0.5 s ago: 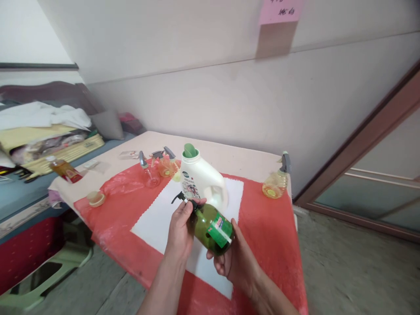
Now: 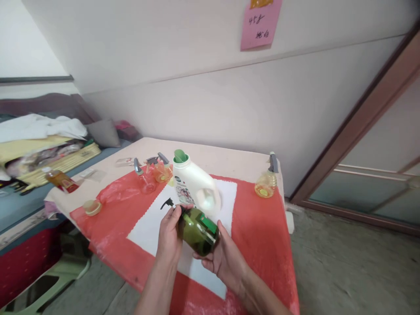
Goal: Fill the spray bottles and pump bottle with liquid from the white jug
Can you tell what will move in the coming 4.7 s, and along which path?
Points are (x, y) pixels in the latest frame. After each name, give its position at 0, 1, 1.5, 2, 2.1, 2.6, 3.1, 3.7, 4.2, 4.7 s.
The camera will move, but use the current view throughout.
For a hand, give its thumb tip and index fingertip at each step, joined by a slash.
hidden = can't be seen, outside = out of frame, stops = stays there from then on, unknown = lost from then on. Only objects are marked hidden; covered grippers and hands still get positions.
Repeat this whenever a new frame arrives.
dark green pump bottle: (198, 230) (158, 190) stops
ribbed yellow spray bottle: (266, 184) (266, 184) (272, 182) (223, 218) (205, 226) (204, 233) (196, 233) (194, 231) (205, 226) (225, 181)
grey trigger spray head with tube: (273, 163) (273, 163) (276, 163) (191, 206) (175, 210) (165, 208) (158, 211) (155, 210) (129, 220) (134, 216)
left hand: (180, 206)/(185, 208) (191, 210)/(168, 196) (292, 187)/(277, 172) (248, 225)/(222, 200) (224, 227)/(200, 208) (177, 209)/(183, 207) (171, 205)/(175, 211) (169, 204)/(173, 210) (132, 209)/(142, 211) (140, 205)/(147, 208)
right hand: (216, 221)/(200, 230) (225, 222)/(215, 230) unknown

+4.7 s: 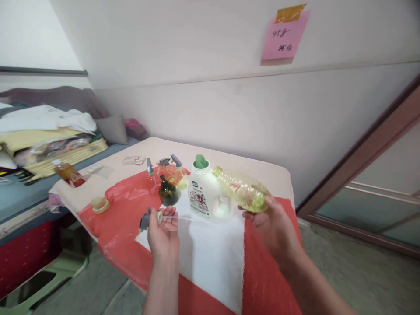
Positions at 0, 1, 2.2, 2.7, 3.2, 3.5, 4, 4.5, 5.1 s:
ribbed yellow spray bottle: (244, 191) (206, 139) (232, 223) (227, 230) (219, 233) (213, 236) (211, 241) (207, 238) (208, 239)
grey trigger spray head with tube: (148, 219) (141, 219) (149, 220) (154, 224) (181, 221) (178, 219) (174, 219) stops
left hand: (155, 208)/(162, 211) (152, 207)/(159, 209) (151, 210)/(161, 213) (157, 211)/(167, 213) (189, 212)/(193, 215) (185, 211)/(190, 216) stops
right hand: (262, 195)/(253, 186) (202, 128)/(214, 115) (254, 222)/(242, 216) (247, 227)/(239, 218) (235, 238)/(231, 221) (234, 239)/(225, 229) (227, 246)/(222, 235) (216, 261)/(222, 229) (218, 264)/(222, 233)

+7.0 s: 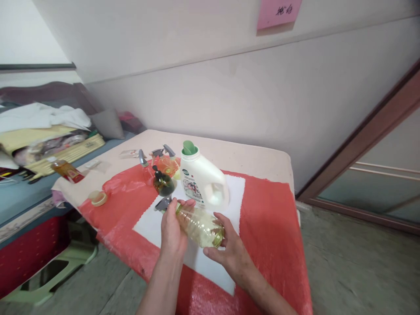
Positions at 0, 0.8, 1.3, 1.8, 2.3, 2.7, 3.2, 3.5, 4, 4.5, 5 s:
ribbed yellow spray bottle: (201, 226) (207, 223) (151, 201) (153, 199) stops
grey trigger spray head with tube: (163, 204) (182, 193) (135, 187) (135, 186) stops
left hand: (177, 198)/(180, 204) (204, 211)/(202, 207) (161, 195)/(147, 194) (163, 196)/(142, 196) (163, 198)/(150, 201) (219, 213)/(216, 211) (223, 218)/(222, 222) (224, 219)/(222, 225) (223, 221)/(220, 228) (223, 221)/(217, 231) (220, 221)/(215, 232)
right hand: (203, 247)/(214, 214) (216, 222)/(213, 218) (220, 221)/(218, 220) (223, 222)/(220, 220) (218, 224)/(216, 223) (222, 230)/(219, 243) (208, 240)/(210, 254) (208, 240)/(209, 257) (206, 243)/(209, 258) (209, 241)/(211, 259) (208, 240)/(209, 260)

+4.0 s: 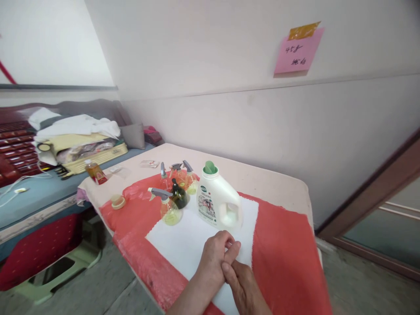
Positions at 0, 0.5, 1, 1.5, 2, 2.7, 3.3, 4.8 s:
ribbed yellow spray bottle: (171, 212) (171, 212) (171, 212) (171, 212) (171, 212) (171, 212) (168, 207) (221, 242)
grey trigger spray head with tube: (160, 193) (160, 193) (160, 193) (160, 193) (160, 193) (160, 193) (160, 193) (196, 206)
left hand: (239, 242)/(235, 250) (238, 242)/(232, 253) (235, 242)/(230, 254) (237, 239)/(229, 251) (202, 211)/(209, 239) (199, 208)/(206, 234) (178, 205)/(174, 199) (202, 211)/(204, 209)
right hand: (222, 262)/(223, 280) (224, 261)/(225, 282) (223, 259)/(223, 283) (228, 257)/(227, 275) (280, 230)/(269, 259) (273, 230)/(267, 259) (267, 230)/(257, 255) (232, 248)/(230, 234)

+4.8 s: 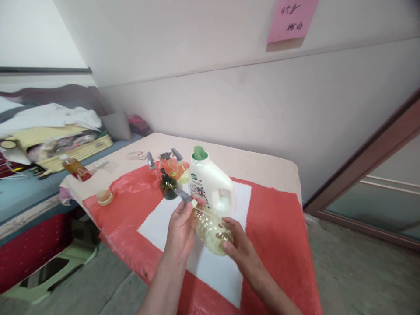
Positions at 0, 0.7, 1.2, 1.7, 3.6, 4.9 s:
ribbed yellow spray bottle: (213, 230) (209, 232) (203, 238) stops
grey trigger spray head with tube: (184, 196) (174, 196) (142, 204) (144, 205) (191, 221) (191, 221)
white jug with green spout: (211, 184) (211, 184) (211, 184) (211, 184) (317, 221) (296, 225)
left hand: (191, 201)/(194, 198) (174, 198)/(179, 195) (140, 204)/(149, 198) (141, 204)/(151, 200) (252, 247)/(242, 236) (222, 228)/(231, 216)
right hand: (225, 235)/(223, 220) (218, 253)/(219, 222) (208, 257)/(210, 228) (222, 240)/(222, 221) (267, 233)/(278, 186) (258, 235)/(267, 219)

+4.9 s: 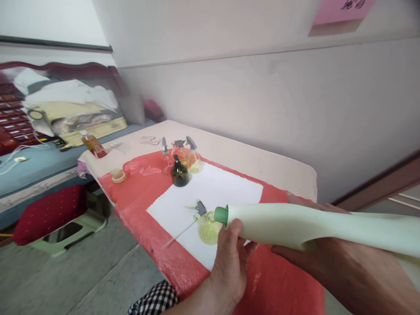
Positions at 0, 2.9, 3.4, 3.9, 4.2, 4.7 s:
white jug with green spout: (322, 229) (311, 227) stops
left hand: (235, 219)/(244, 210) (234, 221)/(249, 214) stops

